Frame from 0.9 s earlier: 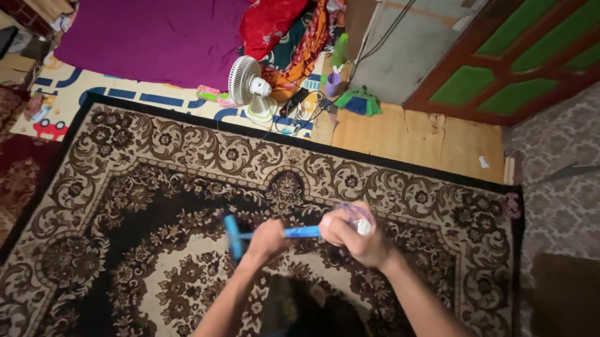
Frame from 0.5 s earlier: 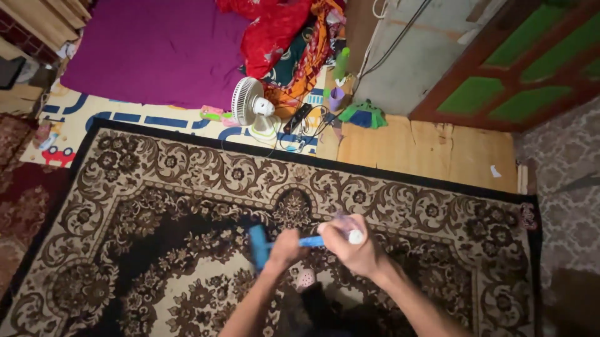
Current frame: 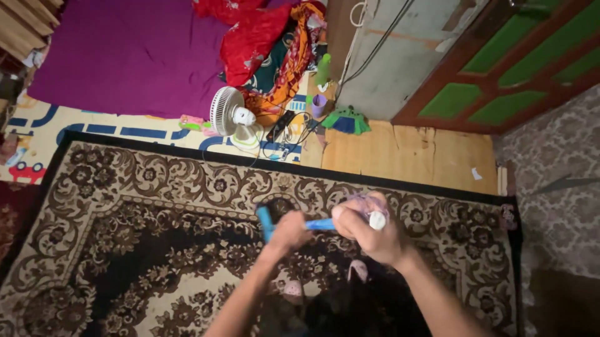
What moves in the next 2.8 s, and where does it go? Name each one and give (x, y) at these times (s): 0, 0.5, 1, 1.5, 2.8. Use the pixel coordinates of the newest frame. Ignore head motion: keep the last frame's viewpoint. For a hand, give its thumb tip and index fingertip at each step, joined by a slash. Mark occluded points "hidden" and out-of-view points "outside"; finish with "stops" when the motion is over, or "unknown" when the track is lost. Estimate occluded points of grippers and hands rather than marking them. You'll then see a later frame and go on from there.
blue-handled broom: (315, 225) (362, 200) (431, 168) (396, 182) (423, 178)
left hand: (310, 231)/(304, 231) (345, 205)/(342, 204) (419, 180)/(411, 177) (385, 197)/(376, 195) (416, 180)/(413, 175)
right hand: (338, 212)/(350, 233) (403, 181)/(416, 193) (489, 147)/(506, 157) (440, 174)/(453, 188) (429, 219)/(442, 222)

